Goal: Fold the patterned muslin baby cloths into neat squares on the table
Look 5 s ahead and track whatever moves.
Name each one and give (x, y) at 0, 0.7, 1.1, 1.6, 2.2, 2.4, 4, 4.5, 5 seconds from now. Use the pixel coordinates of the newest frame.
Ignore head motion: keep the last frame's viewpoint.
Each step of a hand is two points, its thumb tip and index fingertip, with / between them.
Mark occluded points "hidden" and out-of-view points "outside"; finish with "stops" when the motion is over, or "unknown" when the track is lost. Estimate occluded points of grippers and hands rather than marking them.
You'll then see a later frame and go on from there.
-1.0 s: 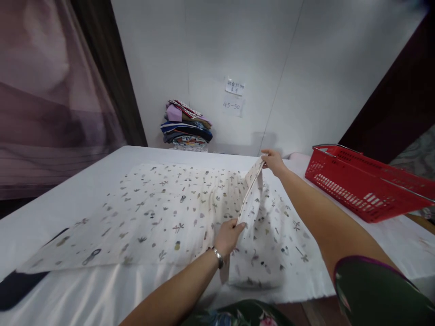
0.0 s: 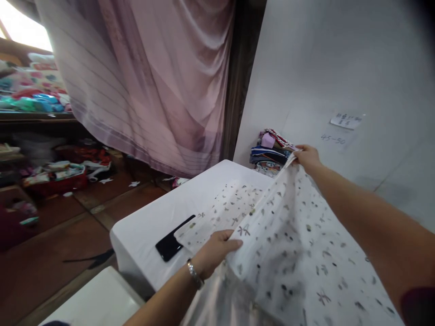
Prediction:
white patterned muslin cloth: (292, 249) (239, 234) (231, 230) (228, 223) (231, 230) (232, 230) (331, 186) (361, 158) (338, 227)
left hand: (242, 243)/(245, 247) (189, 224)/(190, 229) (186, 224)/(184, 233) stops
right hand: (293, 155)/(293, 148) (238, 173)/(239, 170) (234, 179)/(235, 175) unknown

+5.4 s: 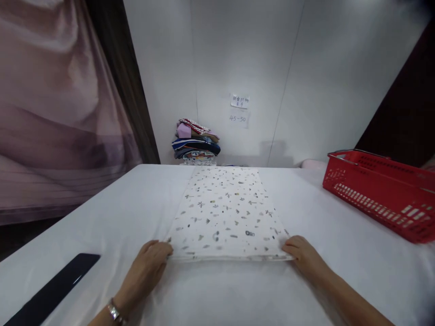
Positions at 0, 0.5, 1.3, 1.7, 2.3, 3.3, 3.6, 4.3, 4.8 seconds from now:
white patterned muslin cloth: (226, 206) (227, 214) (229, 216) (229, 213) stops
left hand: (161, 257)/(172, 255) (164, 273)/(172, 265) (219, 275)/(223, 265) (224, 261)/(222, 266) (222, 260)/(224, 260) (223, 262)/(225, 261) (222, 260)/(223, 262) (220, 255)/(220, 260) (226, 268)/(227, 262)
right hand: (293, 251)/(281, 254) (297, 270)/(282, 256) (272, 272)/(267, 268) (273, 264)/(267, 263) (276, 262)/(271, 263) (276, 264)/(270, 266) (277, 265)/(272, 268) (276, 267)/(270, 265) (278, 266)/(272, 260)

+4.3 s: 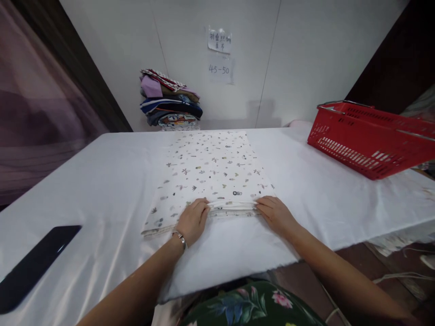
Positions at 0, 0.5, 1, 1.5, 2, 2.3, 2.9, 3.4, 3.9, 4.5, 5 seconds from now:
left hand: (207, 208)/(208, 212) (214, 218)/(215, 213) (224, 213)/(225, 212) (227, 209)/(229, 210) (227, 206)/(228, 210) (227, 205)/(229, 208) (227, 213)/(229, 216) (224, 213)/(231, 210) (217, 215)/(219, 212) (212, 219)/(211, 217) (201, 214)/(211, 213)
right hand: (260, 210)/(255, 210) (262, 209)/(257, 205) (249, 205)/(246, 207) (251, 206)/(244, 206) (247, 211)/(243, 209) (246, 213)/(243, 209) (252, 210)/(247, 210) (250, 216)/(246, 211) (253, 209)/(247, 210) (253, 203)/(258, 210) (253, 201)/(261, 207)

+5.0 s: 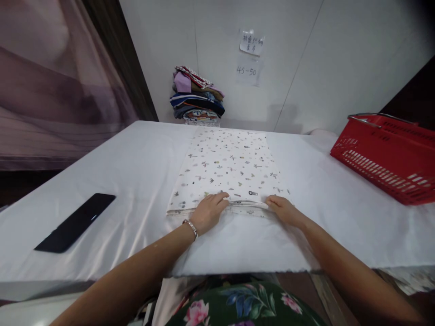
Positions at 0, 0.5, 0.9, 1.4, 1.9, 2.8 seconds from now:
left hand: (217, 205)/(226, 206) (223, 206)/(225, 207) (226, 208)/(227, 209) (222, 210)/(224, 212) (226, 207)/(226, 210) (190, 204)/(198, 201)
right hand: (268, 202)/(276, 208) (268, 203)/(275, 209) (268, 203)/(272, 210) (267, 207)/(265, 214) (252, 216)/(247, 205) (249, 211)/(242, 208)

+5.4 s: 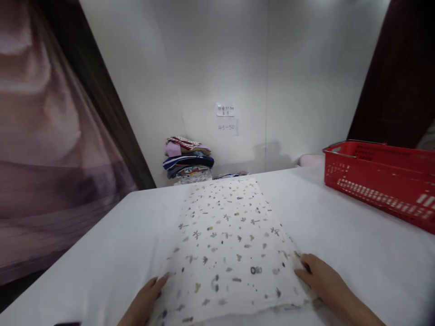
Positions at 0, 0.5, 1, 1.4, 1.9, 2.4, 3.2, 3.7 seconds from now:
white patterned muslin cloth: (228, 235) (222, 242) (223, 247) (218, 245) (220, 242) stops
right hand: (299, 269)/(306, 273) (292, 283)/(288, 260) (296, 279)/(289, 269) (285, 251)/(282, 251) (285, 249)/(282, 249) (279, 246)/(281, 248) (281, 241)/(276, 242) (277, 247)/(277, 248)

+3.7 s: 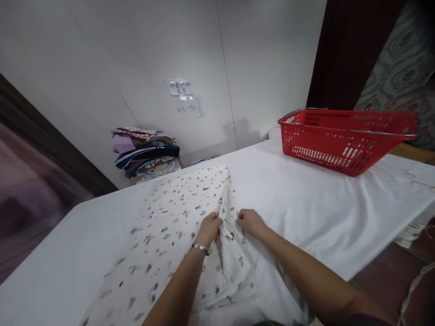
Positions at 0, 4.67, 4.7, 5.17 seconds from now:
white patterned muslin cloth: (179, 232) (192, 246) (193, 247) (190, 240)
left hand: (221, 223)/(222, 222) (104, 254)/(95, 261) (107, 248)/(95, 256) (118, 228)/(115, 232)
right hand: (239, 221)/(239, 222) (238, 186)/(241, 184) (236, 184)/(239, 182) (221, 177)/(225, 175)

